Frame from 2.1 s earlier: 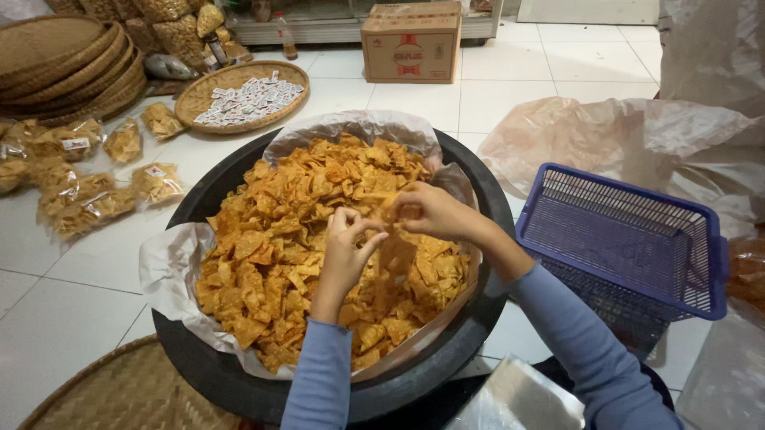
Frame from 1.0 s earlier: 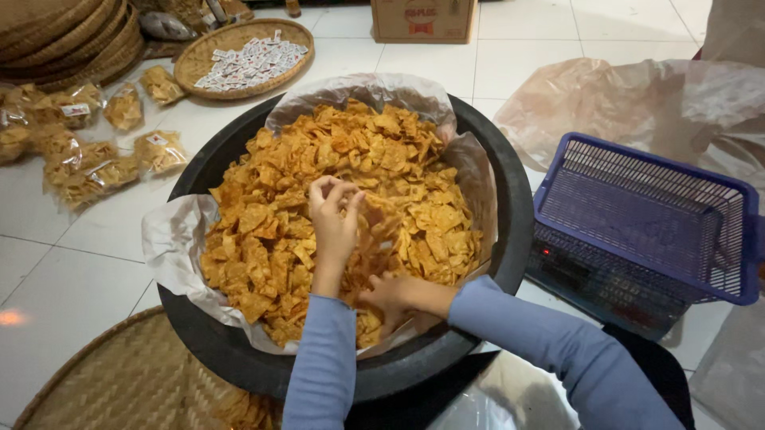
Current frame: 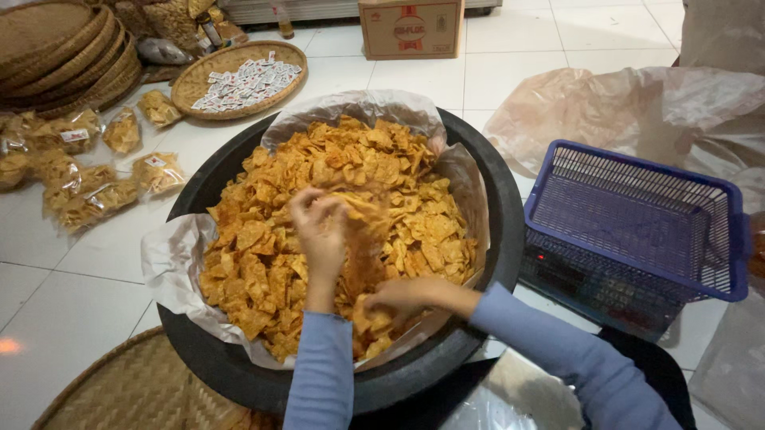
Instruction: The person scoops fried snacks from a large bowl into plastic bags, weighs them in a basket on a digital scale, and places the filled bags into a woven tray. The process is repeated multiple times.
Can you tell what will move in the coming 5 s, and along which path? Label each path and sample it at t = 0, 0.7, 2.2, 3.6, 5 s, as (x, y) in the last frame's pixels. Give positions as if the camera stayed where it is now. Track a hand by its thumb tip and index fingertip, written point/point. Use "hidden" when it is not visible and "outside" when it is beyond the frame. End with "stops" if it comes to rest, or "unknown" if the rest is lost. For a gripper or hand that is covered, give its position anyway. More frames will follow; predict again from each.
clear plastic snack bag: (360, 242) (385, 253) (359, 248) (378, 250) (380, 257)
handful of fried chips: (373, 318) (417, 165) hidden hidden hidden
left hand: (346, 206)/(344, 205) (386, 229)/(381, 225) (347, 212)/(341, 211) (370, 224)/(364, 222) (374, 233)/(367, 225)
right hand: (394, 330)/(368, 316) (421, 186)/(415, 152) (396, 332)/(392, 307) (387, 181)/(394, 182) (525, 238)/(529, 228)

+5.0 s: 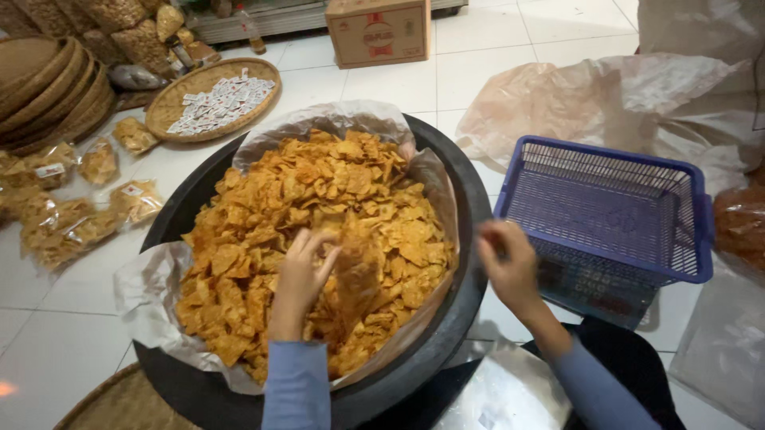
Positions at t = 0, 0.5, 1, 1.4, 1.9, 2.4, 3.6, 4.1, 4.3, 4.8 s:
clear plastic snack bag: (353, 272) (384, 214) (563, 185) (554, 226) (589, 222) (589, 222) (606, 208) (527, 133) (322, 220) outside
left hand: (336, 251)/(330, 244) (390, 204)/(384, 202) (580, 176)/(589, 165) (544, 236)/(571, 218) (379, 271)/(386, 255) (366, 270)/(365, 254) (641, 217)/(628, 204) (495, 115)/(496, 107) (280, 210)/(272, 198) outside
right hand: (485, 245)/(487, 235) (515, 302)/(514, 293) (539, 290)/(554, 267) (539, 297)/(548, 275) (561, 295)/(574, 278) (549, 299)/(557, 283) (534, 299)/(534, 291) (531, 303)/(527, 293) (535, 310)/(532, 301) (519, 327)/(516, 316)

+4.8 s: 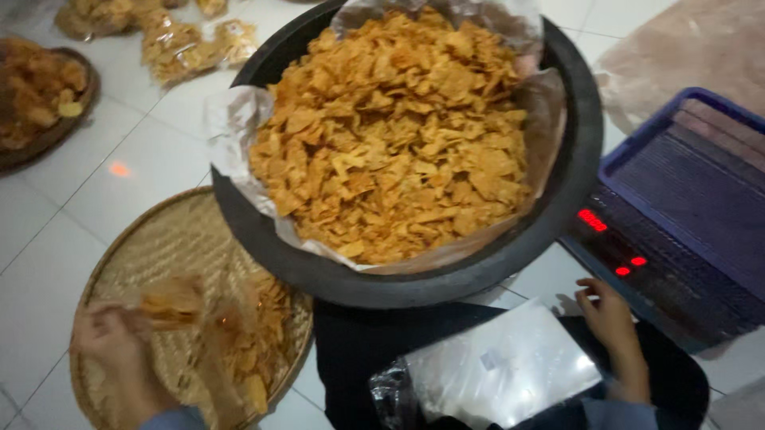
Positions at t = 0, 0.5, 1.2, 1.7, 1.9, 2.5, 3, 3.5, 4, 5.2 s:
clear plastic snack bag: (171, 303) (243, 302) (262, 293) hidden hidden hidden hidden hidden hidden hidden
clear plastic snack bag: (502, 364) (502, 364) (502, 364) (502, 364) (502, 364) (502, 364) (502, 364) (529, 356) (504, 341) (496, 341)
left hand: (117, 315)/(117, 312) (239, 333)/(218, 317) (508, 358)/(510, 321) (559, 320)/(574, 311) (556, 314)/(569, 308) (545, 315)/(577, 304) (557, 316)/(569, 308) (567, 311)/(576, 306) (604, 379)/(612, 372) (651, 398)/(630, 380)
right hand: (578, 293)/(581, 281) (583, 294)/(586, 282) (589, 283)/(591, 275) (605, 278)/(608, 271) (609, 278)/(610, 271) (608, 279)/(611, 270) (608, 280)/(610, 271) (604, 280)/(605, 272) (652, 284)/(661, 274) (647, 283)/(648, 276)

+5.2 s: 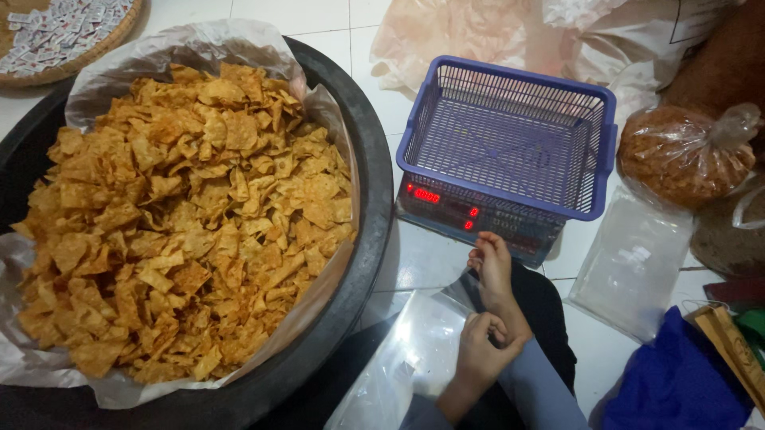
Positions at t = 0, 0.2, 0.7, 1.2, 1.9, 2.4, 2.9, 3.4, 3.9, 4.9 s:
clear plastic snack bag: (404, 358) (405, 360) (405, 359) (405, 359) (408, 360) (413, 360) (410, 362) (406, 361) (405, 361) (407, 336)
left hand: (522, 341)/(501, 336) (519, 336)/(506, 333) (515, 335)/(503, 335) (516, 333)/(502, 333) (501, 329)/(502, 326) (514, 351)/(509, 351) (527, 351)/(510, 356) (516, 343)/(509, 347) (467, 325)/(475, 302) (450, 365)/(438, 353)
right hand: (481, 241)/(479, 235) (481, 242)/(480, 236) (477, 244)/(477, 240) (477, 245)/(476, 239) (484, 245)/(483, 238) (484, 246)/(486, 242) (478, 249)/(480, 245) (475, 249)/(476, 244) (530, 284)/(539, 278) (418, 348)/(415, 322)

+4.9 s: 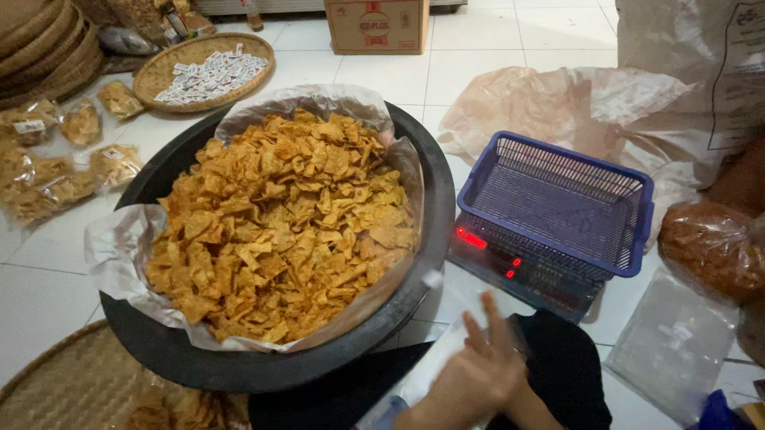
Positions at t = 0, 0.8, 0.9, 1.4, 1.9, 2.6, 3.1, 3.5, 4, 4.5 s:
clear plastic snack bag: (460, 328) (194, 197) (199, 208) (199, 211) (199, 225) (204, 229) (218, 227) (226, 228) (231, 231) (222, 240)
left hand: (497, 354)/(487, 343) (123, 234)/(114, 223) (118, 239)/(113, 227) (118, 240)/(116, 225) (140, 235)/(146, 222) (152, 234)/(159, 222) (179, 227)/(186, 215) (185, 231)/(190, 220) (189, 241)/(188, 227) (175, 245)/(173, 233)
right hand: (468, 342)/(470, 315) (263, 317)/(242, 302) (228, 312)/(207, 297) (212, 313)/(185, 297) (196, 330)/(187, 309) (237, 348)/(225, 340) (232, 334)/(211, 316) (293, 330)/(280, 319) (308, 340)/(271, 325) (304, 313)/(280, 305)

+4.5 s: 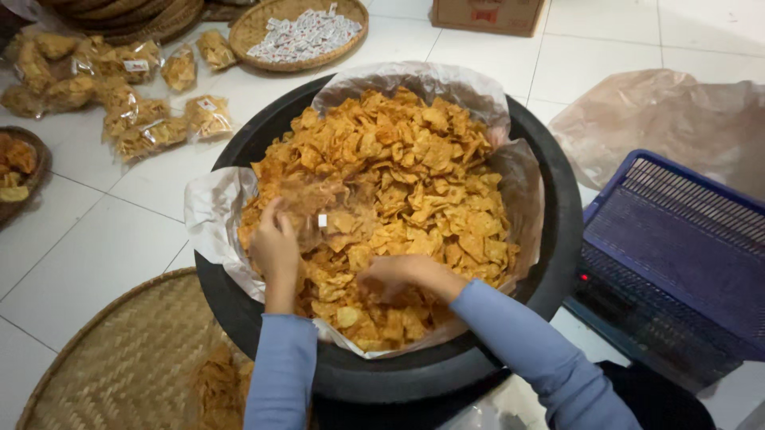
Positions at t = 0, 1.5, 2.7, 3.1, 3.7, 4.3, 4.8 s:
clear plastic snack bag: (325, 215) (369, 251) (410, 261) (389, 240) (394, 246) (411, 248) (408, 249)
handful of fried chips: hidden hidden hidden hidden (417, 257) (471, 163) (440, 199)
left hand: (281, 213)/(280, 199) (387, 212)/(391, 199) (398, 213)/(400, 215) (365, 198)/(358, 208) (376, 201)/(380, 190) (412, 211)/(404, 216) (409, 211)/(404, 221)
right hand: (387, 304)/(362, 289) (402, 242)/(389, 239) (434, 214)/(423, 218) (393, 282)/(393, 254) (427, 280)/(412, 259) (476, 180)/(491, 155) (439, 211)/(437, 189)

